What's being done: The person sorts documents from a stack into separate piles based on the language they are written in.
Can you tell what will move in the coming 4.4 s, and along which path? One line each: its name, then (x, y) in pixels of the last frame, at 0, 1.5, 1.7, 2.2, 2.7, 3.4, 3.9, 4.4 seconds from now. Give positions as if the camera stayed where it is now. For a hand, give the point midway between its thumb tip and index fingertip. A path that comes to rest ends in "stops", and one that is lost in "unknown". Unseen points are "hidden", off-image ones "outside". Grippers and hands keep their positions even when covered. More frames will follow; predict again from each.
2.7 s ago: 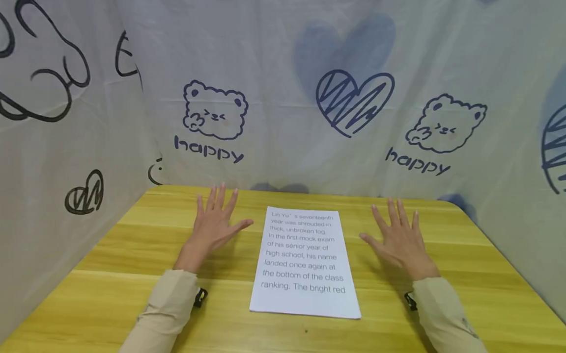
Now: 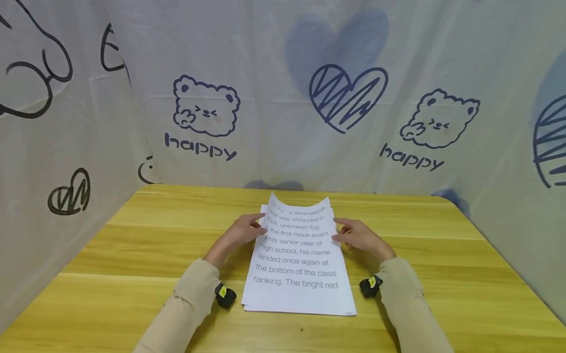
English text sheet: (299, 253) (301, 241) (288, 239) (261, 230) (231, 231) (200, 244) stops
left hand: (265, 220) (260, 213) (252, 213) (224, 209) (197, 208) (169, 221) (173, 225) (164, 223)
right hand: (329, 225) (337, 218) (327, 217) (300, 209) (273, 210) (244, 219) (244, 223) (248, 220)

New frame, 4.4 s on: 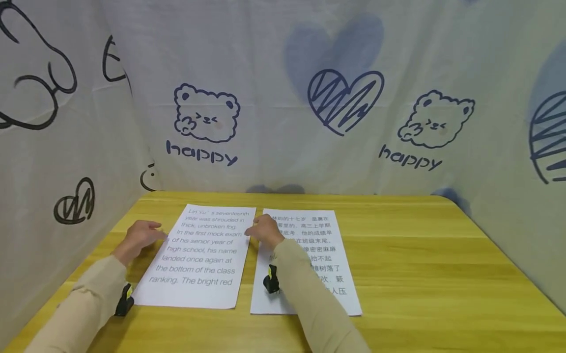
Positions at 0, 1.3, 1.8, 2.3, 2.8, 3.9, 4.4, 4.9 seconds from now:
left hand: (167, 229) (252, 203) (262, 214) (260, 225) (261, 238) (264, 231) (264, 227) (261, 227)
right hand: (251, 224) (317, 210) (332, 216) (338, 223) (338, 232) (335, 231) (335, 228) (334, 225)

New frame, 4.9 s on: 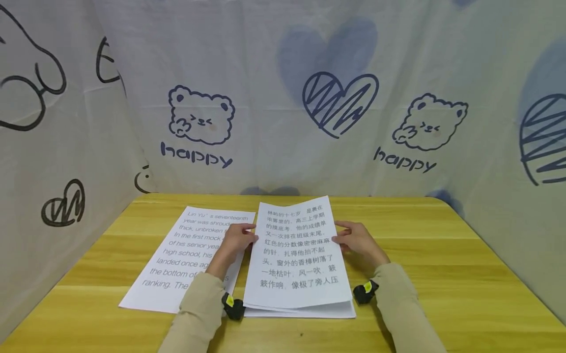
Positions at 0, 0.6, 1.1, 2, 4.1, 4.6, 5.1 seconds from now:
Chinese text sheet: (295, 250) (296, 245) (298, 243) (313, 232) (386, 255) (389, 253) (391, 253)
left hand: (256, 229) (256, 226) (257, 221) (268, 212) unknown
right hand: (329, 228) (330, 226) (333, 223) (344, 209) (409, 230) (410, 233) (389, 214)

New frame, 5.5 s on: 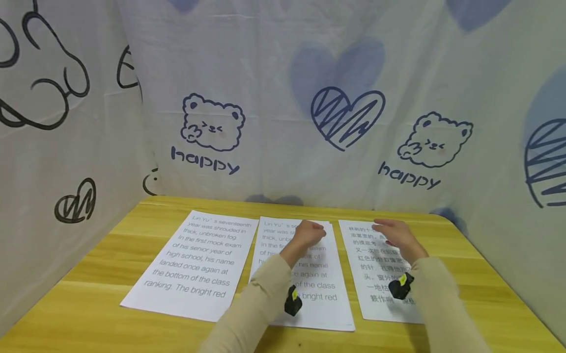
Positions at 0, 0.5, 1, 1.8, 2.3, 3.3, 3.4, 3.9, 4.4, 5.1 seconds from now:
English text sheet: (301, 268) (301, 268) (301, 268) (301, 268) (298, 265) (301, 257) (302, 251) (305, 241) (298, 242) (276, 239)
left hand: (320, 228) (284, 223) (262, 225) (258, 239) (262, 247) (263, 232) (262, 230) (263, 222) (257, 223) (238, 221)
right hand: (367, 220) (336, 219) (335, 229) (332, 242) (332, 247) (336, 237) (338, 234) (343, 226) (337, 228) (315, 228)

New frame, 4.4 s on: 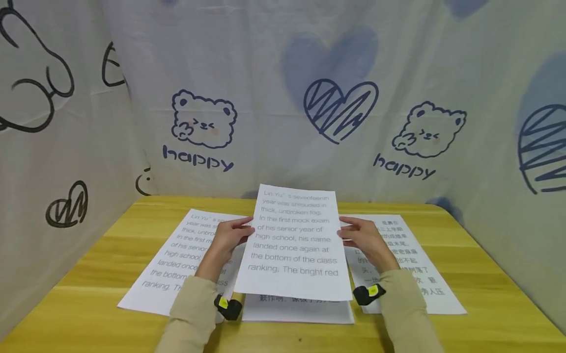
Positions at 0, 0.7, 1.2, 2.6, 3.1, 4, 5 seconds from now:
English text sheet: (295, 238) (273, 236) (248, 238) (203, 254) stops
left hand: (253, 221) (234, 220) (213, 218) (170, 235) (166, 234) (217, 223) (259, 226)
right hand: (334, 222) (312, 223) (288, 220) (247, 236) (247, 236) (279, 220) (329, 230)

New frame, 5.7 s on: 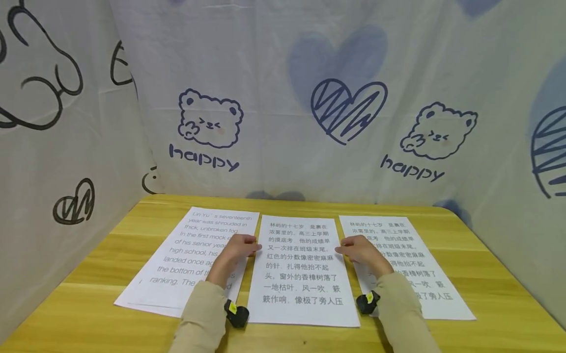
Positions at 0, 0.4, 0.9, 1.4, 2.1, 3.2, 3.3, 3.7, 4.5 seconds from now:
Chinese text sheet: (302, 265) (302, 264) (302, 265) (302, 266) (301, 264) (300, 256) (300, 255) (319, 241) (368, 245)
left hand: (258, 239) (258, 241) (260, 242) (262, 243) (263, 234) (259, 234) (259, 233) (272, 221) (318, 223)
right hand: (335, 243) (335, 243) (333, 244) (330, 249) (331, 237) (341, 234) (341, 233) (351, 216) (391, 218)

